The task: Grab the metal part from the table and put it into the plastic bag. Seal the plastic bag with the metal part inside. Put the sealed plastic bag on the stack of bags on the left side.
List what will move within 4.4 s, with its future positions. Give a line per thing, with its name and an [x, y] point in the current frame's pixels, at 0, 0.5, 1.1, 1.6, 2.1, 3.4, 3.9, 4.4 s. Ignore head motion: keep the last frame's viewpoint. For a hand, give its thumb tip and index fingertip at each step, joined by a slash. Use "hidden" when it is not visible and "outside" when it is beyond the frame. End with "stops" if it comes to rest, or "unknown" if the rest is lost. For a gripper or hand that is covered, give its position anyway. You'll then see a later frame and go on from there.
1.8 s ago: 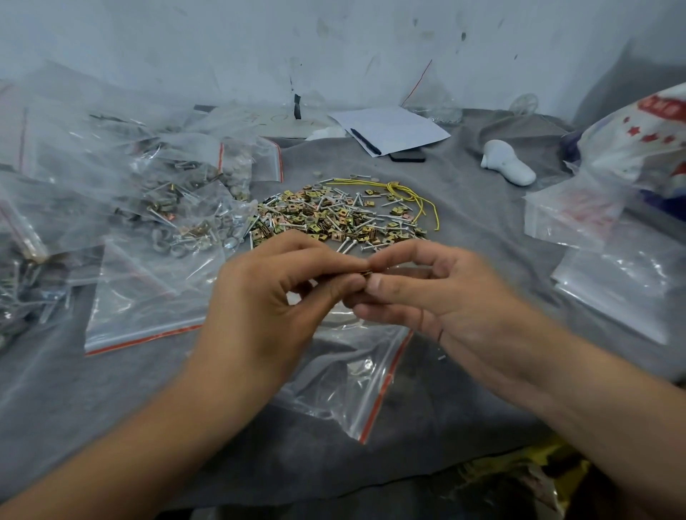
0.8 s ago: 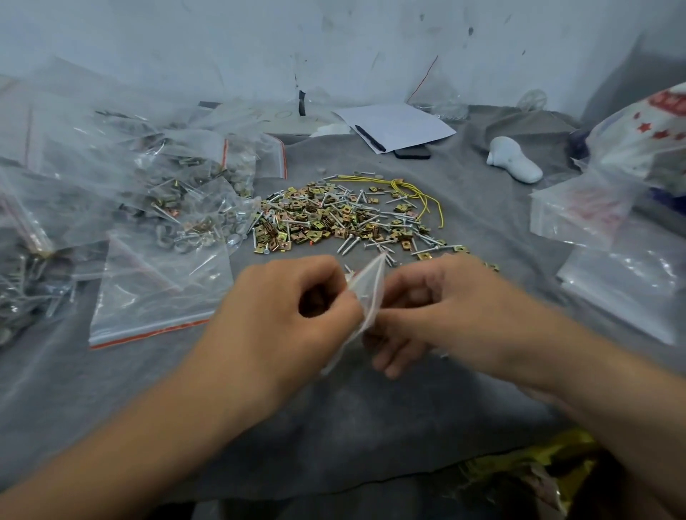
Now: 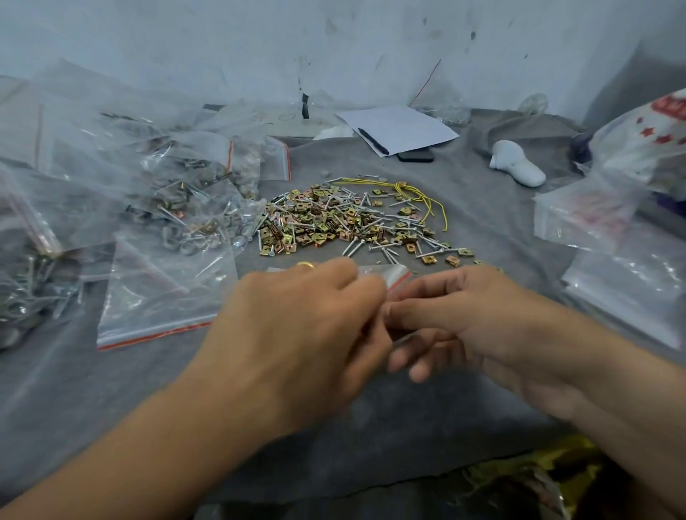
clear zip bag with a few screws and clips: [381, 281] [364, 260] [284, 266] [285, 273] [201, 218] hidden [195, 218] [154, 186]
left hand: [386, 312]/[360, 327] [381, 321]/[367, 324] [389, 295]/[371, 313] [285, 203]/[263, 244] [174, 139]/[152, 167] unknown
right hand: [372, 320]/[371, 324] [394, 284]/[360, 284] [370, 316]/[365, 319] [429, 234]/[424, 228] [421, 299]/[423, 290] [324, 200]/[344, 151] [236, 310]/[234, 272] [305, 344]/[301, 311]

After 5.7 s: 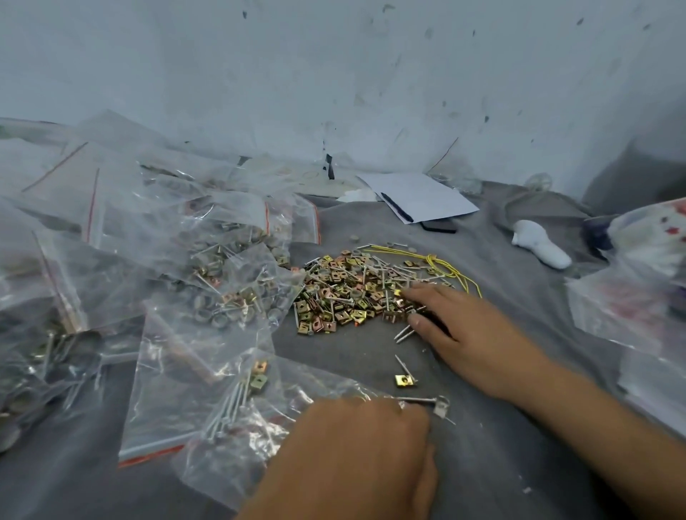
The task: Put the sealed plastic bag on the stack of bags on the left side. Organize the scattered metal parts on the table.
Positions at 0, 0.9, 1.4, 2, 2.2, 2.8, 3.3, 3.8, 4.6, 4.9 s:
clear zip bag with a few screws and clips: [268, 423] [268, 423] [269, 427] [270, 423] [314, 428] stops
flat stack of empty zip bags: [188, 381] [188, 381] [188, 381] [188, 381] [188, 381] [178, 414] [191, 309] [176, 333] [170, 382] [146, 359]
crumpled clear bag full of metal parts: [238, 289] [238, 289] [238, 289] [238, 289] [238, 289] [251, 274] [186, 239] [191, 245] [225, 257] [207, 253]
pile of screws and brass clips: [359, 292] [375, 297] [359, 294] [383, 286] [372, 278] [321, 297] stops
left hand: [434, 453]/[403, 445] [459, 450]/[417, 433] [434, 448]/[393, 448] [435, 464]/[394, 459] [388, 326]/[354, 341] [250, 295]/[227, 298] [163, 245]/[146, 258] [147, 266]/[137, 264] [233, 310]/[226, 273] [184, 276]/[176, 246]
right hand: [413, 315]/[401, 290] [431, 322]/[423, 284] [387, 317]/[371, 294] [340, 314]/[331, 300] [392, 317]/[377, 296] [410, 327]/[392, 305] [346, 303]/[332, 289] [277, 256]/[228, 240] [258, 226]/[221, 209] [294, 220]/[260, 220]

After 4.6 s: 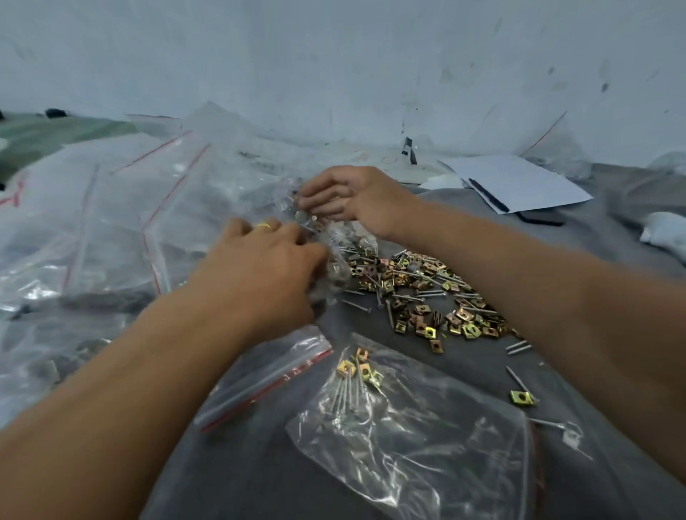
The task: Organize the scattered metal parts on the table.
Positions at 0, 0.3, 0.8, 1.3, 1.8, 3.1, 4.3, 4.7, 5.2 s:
flat stack of empty zip bags: [268, 365] [249, 339] [243, 318] [254, 331] [251, 324] [254, 346] [264, 337] stops
crumpled clear bag full of metal parts: [322, 247] [306, 243] [297, 239] [305, 242] [302, 233] [307, 218] [325, 213] stops
pile of screws and brass clips: [429, 298] [429, 298] [429, 298] [429, 298] [429, 298] [429, 298] [490, 276] [498, 275] [503, 277]
left hand: [331, 301]/[322, 263] [285, 265]/[277, 235] [249, 252]/[249, 224] [280, 232]/[240, 216] [276, 229]/[238, 216] [301, 247]/[311, 219] [294, 246]/[309, 215] stops
right hand: [351, 215]/[316, 197] [391, 210]/[357, 210] [305, 281]/[303, 253] [293, 208]/[292, 209] [334, 260]/[321, 250] [306, 196]/[306, 195] [326, 286]/[303, 268] [386, 290]/[387, 290] [351, 282]/[342, 253]

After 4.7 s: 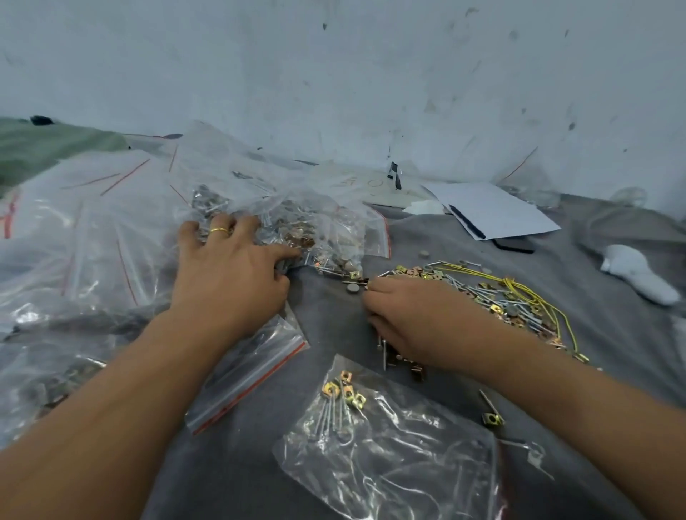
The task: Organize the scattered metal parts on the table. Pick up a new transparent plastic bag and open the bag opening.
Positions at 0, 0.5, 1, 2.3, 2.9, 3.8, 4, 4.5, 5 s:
clear zip bag with a few screws and clips: [394, 448] [394, 448] [394, 448] [394, 448] [394, 448] [394, 448] [394, 448] [394, 448] [374, 414]
pile of screws and brass clips: [472, 306] [476, 307] [446, 327] [472, 336] [514, 348] stops
left hand: [283, 267]/[299, 242] [285, 267]/[300, 242] [288, 263]/[301, 243] [293, 274]/[307, 252] [299, 284]/[303, 266] [442, 298]/[448, 293] [428, 333]/[427, 330] [560, 449]/[512, 417] [525, 470]/[468, 468]
right hand: [370, 314]/[371, 313] [337, 305]/[329, 276] [414, 304]/[430, 311] [435, 270]/[418, 273] [580, 332]/[552, 319] [506, 341]/[505, 331] [507, 337]/[512, 333] [533, 467]/[536, 425] [587, 420]/[576, 412]

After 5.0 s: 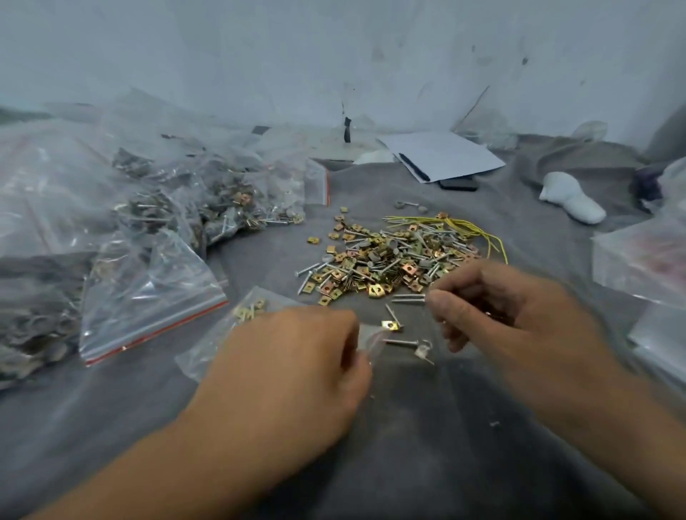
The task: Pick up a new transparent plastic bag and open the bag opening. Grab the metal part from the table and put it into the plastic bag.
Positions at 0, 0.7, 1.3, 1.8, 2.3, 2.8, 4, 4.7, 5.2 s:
clear zip bag with a few screws and clips: [273, 327] [347, 336] [327, 322] [350, 327] [352, 344] [353, 329] [368, 325] [363, 329] [361, 331]
small grey metal cap: hidden hidden hidden [392, 230] [348, 305] hidden hidden hidden hidden
left hand: [376, 345]/[336, 353] [342, 289]/[320, 319] [307, 279]/[313, 307] [333, 295]/[333, 319] [333, 294]/[335, 312] [335, 297]/[336, 316] [348, 299]/[334, 314] [330, 293]/[322, 313] [331, 300]/[328, 316]
right hand: [438, 302]/[433, 298] [333, 365]/[347, 350] [383, 259]/[365, 249] [395, 236]/[407, 222] [349, 312]/[364, 301] [419, 262]/[409, 254] [398, 273]/[396, 271] [404, 268]/[389, 262] [415, 285]/[413, 278]

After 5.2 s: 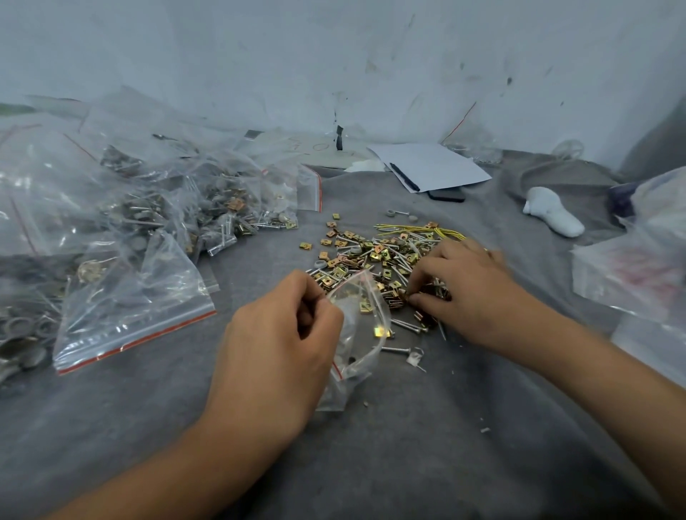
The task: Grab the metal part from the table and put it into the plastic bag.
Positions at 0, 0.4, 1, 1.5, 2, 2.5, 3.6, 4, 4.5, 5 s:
clear zip bag with a few screws and clips: [354, 338] [356, 340] [359, 339] [356, 333] [347, 328] [343, 331] [338, 320] [343, 318] [352, 347] [342, 335]
left hand: [328, 305]/[323, 322] [330, 308]/[325, 323] [338, 305]/[327, 320] [335, 301]/[322, 315] [328, 301]/[319, 315] [322, 295]/[314, 310] [320, 294]/[312, 310] [325, 291]/[315, 305] [366, 302]/[352, 310] [308, 290]/[365, 269]
right hand: [406, 293]/[404, 286] [403, 305]/[400, 293] [415, 277]/[416, 260] [387, 264]/[383, 267] [354, 251]/[344, 241] [349, 299]/[358, 259] [331, 261]/[329, 260] [342, 283]/[348, 264] [376, 328]/[361, 301] [413, 320]/[426, 306]

